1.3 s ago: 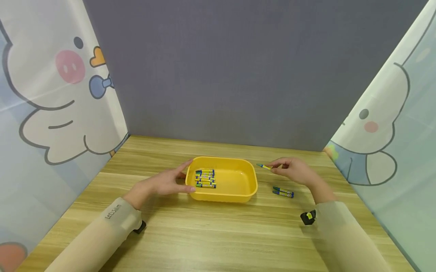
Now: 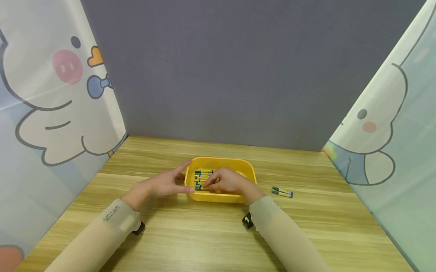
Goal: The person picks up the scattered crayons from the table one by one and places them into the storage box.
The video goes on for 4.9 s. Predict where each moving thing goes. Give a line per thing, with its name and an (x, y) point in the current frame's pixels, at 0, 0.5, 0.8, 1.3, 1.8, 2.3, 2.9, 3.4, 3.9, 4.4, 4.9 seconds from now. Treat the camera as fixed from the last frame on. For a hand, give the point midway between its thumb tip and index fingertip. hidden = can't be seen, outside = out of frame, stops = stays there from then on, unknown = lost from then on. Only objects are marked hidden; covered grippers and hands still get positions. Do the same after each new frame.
dark green crayon with yellow wrapper: (283, 190) (283, 190) (283, 190) (283, 190) (288, 191) (292, 190) (250, 166) (227, 165) (223, 170) (224, 176) (223, 176)
right hand: (205, 192) (208, 188) (234, 174) (280, 188) (290, 192) (297, 193) (255, 168) (230, 168) (226, 172) (226, 178) (225, 178)

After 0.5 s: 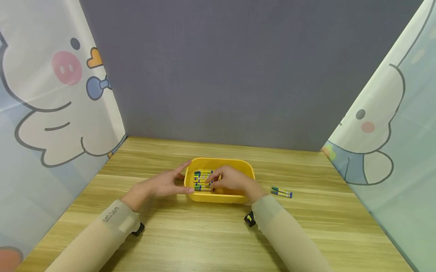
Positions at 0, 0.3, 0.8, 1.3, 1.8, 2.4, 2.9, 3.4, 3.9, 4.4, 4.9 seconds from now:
dark green crayon with yellow wrapper: (282, 191) (282, 191) (282, 191) (287, 191) (291, 190) (250, 166) (226, 166) (222, 171) (224, 176) stops
right hand: (207, 188) (233, 174) (279, 188) (290, 192) (296, 193) (254, 168) (229, 168) (226, 173) (226, 178) (225, 178) (232, 164)

